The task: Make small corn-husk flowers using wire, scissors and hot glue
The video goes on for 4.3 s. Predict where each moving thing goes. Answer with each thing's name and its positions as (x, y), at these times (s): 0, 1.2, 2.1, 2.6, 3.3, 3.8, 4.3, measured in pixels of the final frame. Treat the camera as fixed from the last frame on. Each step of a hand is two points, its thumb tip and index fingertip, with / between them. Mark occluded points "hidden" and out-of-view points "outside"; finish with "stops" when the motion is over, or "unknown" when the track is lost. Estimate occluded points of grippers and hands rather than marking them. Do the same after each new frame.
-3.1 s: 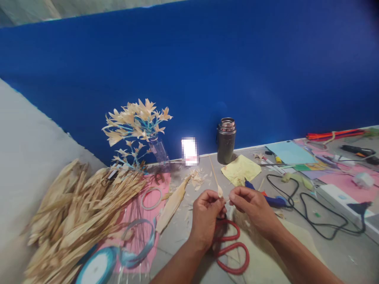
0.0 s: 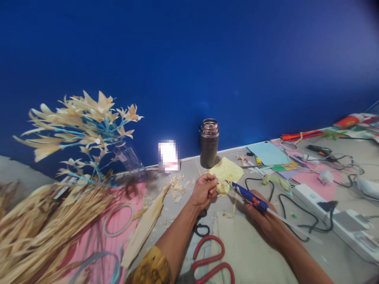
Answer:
blue hot glue gun: hidden (246, 194) (239, 205) stops
small corn-husk flower on wire: (218, 181) (218, 182) (235, 187) (235, 187) (236, 188) (236, 187) (217, 190)
left hand: (220, 181)/(213, 180) (220, 180)/(214, 181) (237, 185)/(229, 188) (238, 186)/(228, 188) (238, 187)/(229, 189) (238, 187)/(229, 190) (219, 189)/(210, 188)

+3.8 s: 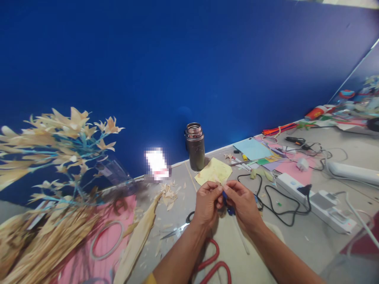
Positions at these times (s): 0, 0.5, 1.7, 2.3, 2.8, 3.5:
small corn-husk flower on wire: (223, 186) (205, 192) hidden hidden (197, 196) (188, 219)
small corn-husk petal: hidden hidden hidden (209, 169) (212, 196) (197, 219)
left hand: (224, 186)/(218, 190) (206, 190)/(199, 191) (198, 193)/(203, 192) (199, 195)/(203, 191) (199, 194)/(195, 196) (195, 232)/(191, 231)
right hand: (222, 185)/(224, 188) (236, 189)/(235, 190) (205, 177)/(204, 171) (205, 174)/(208, 173) (213, 201)/(216, 201) (200, 228)/(203, 218)

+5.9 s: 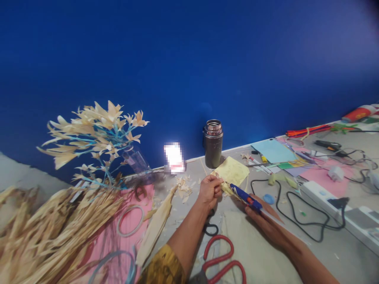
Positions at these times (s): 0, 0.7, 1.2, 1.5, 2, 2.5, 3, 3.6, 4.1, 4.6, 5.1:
blue hot glue gun: hidden (248, 197) (248, 198) (247, 197) (255, 212) stops
small corn-husk flower on wire: (223, 181) (224, 183) (223, 183) (222, 182) (236, 195) (239, 207) (224, 217) (223, 218) (223, 218) (222, 221) (223, 223)
left hand: (225, 180)/(215, 182) (226, 180)/(215, 183) (225, 180)/(215, 183) (224, 179)/(214, 182) (239, 192)/(229, 190) (243, 211)/(235, 210) (227, 218)/(224, 219) (219, 221)/(221, 226) (220, 216)/(218, 215) (220, 218)/(215, 217) (221, 221)/(218, 216)

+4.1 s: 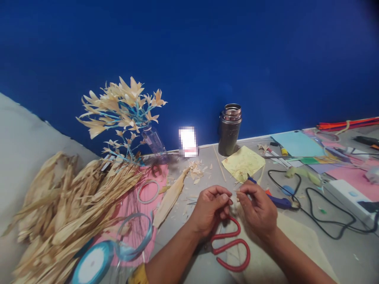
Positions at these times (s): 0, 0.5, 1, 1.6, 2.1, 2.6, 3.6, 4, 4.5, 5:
small corn-husk flower on wire: (233, 199) (233, 202) (233, 203) (232, 202) (230, 198) (230, 195) (227, 193) (225, 190) (225, 193) (228, 193)
left hand: (231, 196)/(228, 197) (230, 198)/(225, 197) (232, 201)/(228, 197) (231, 198)/(228, 198) (227, 195)/(225, 196) (228, 194)/(224, 194) (224, 193)/(225, 196) (222, 190)/(219, 192) (225, 194)/(222, 197) (228, 195)/(223, 197)
right hand: (239, 192)/(238, 197) (237, 195)/(236, 199) (233, 195)/(233, 200) (235, 194)/(234, 199) (234, 197)/(231, 197) (232, 191)/(232, 198) (228, 190)/(232, 203) (227, 193)/(228, 203) (229, 195)/(223, 195) (229, 192)/(226, 193)

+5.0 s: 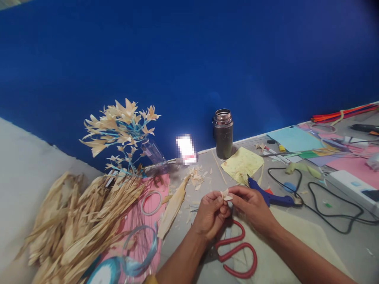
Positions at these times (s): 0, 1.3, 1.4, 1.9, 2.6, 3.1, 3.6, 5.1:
left hand: (225, 198)/(223, 201) (224, 197)/(222, 198) (224, 198)/(222, 199) (225, 200)/(223, 200) (222, 201)/(220, 198) (224, 201)/(220, 197) (224, 199)/(228, 207) (227, 208)/(226, 207)
right hand: (226, 195)/(225, 196) (226, 197)/(225, 198) (226, 196)/(225, 197) (225, 197)/(224, 197) (235, 186)/(237, 200) (229, 196)/(230, 199) (229, 199)/(231, 203) (234, 199)/(232, 197)

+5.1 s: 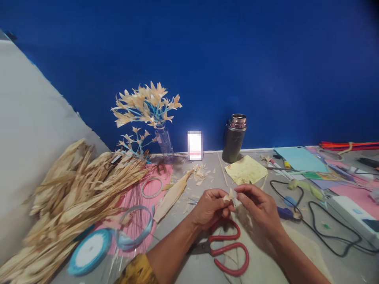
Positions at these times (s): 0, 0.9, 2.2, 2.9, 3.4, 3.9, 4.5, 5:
small corn-husk flower on wire: (233, 197) (230, 199) (196, 195) (180, 183) (180, 183) (200, 187) (213, 194) (215, 195)
small corn-husk petal: hidden hidden hidden hidden (194, 175) (212, 193) (228, 200) (229, 201)
left hand: (231, 200)/(228, 202) (232, 203)/(229, 203) (197, 203)/(196, 209) (181, 188)/(181, 196) (180, 188)/(180, 195) (200, 192)/(200, 196) (214, 203)/(213, 205) (218, 202)/(219, 204)
right hand: (238, 194)/(236, 194) (237, 204)/(231, 207) (240, 192)/(246, 210) (210, 180)/(208, 182) (198, 179)/(198, 184) (216, 204)/(208, 204) (227, 202)/(227, 197) (234, 197)/(235, 207)

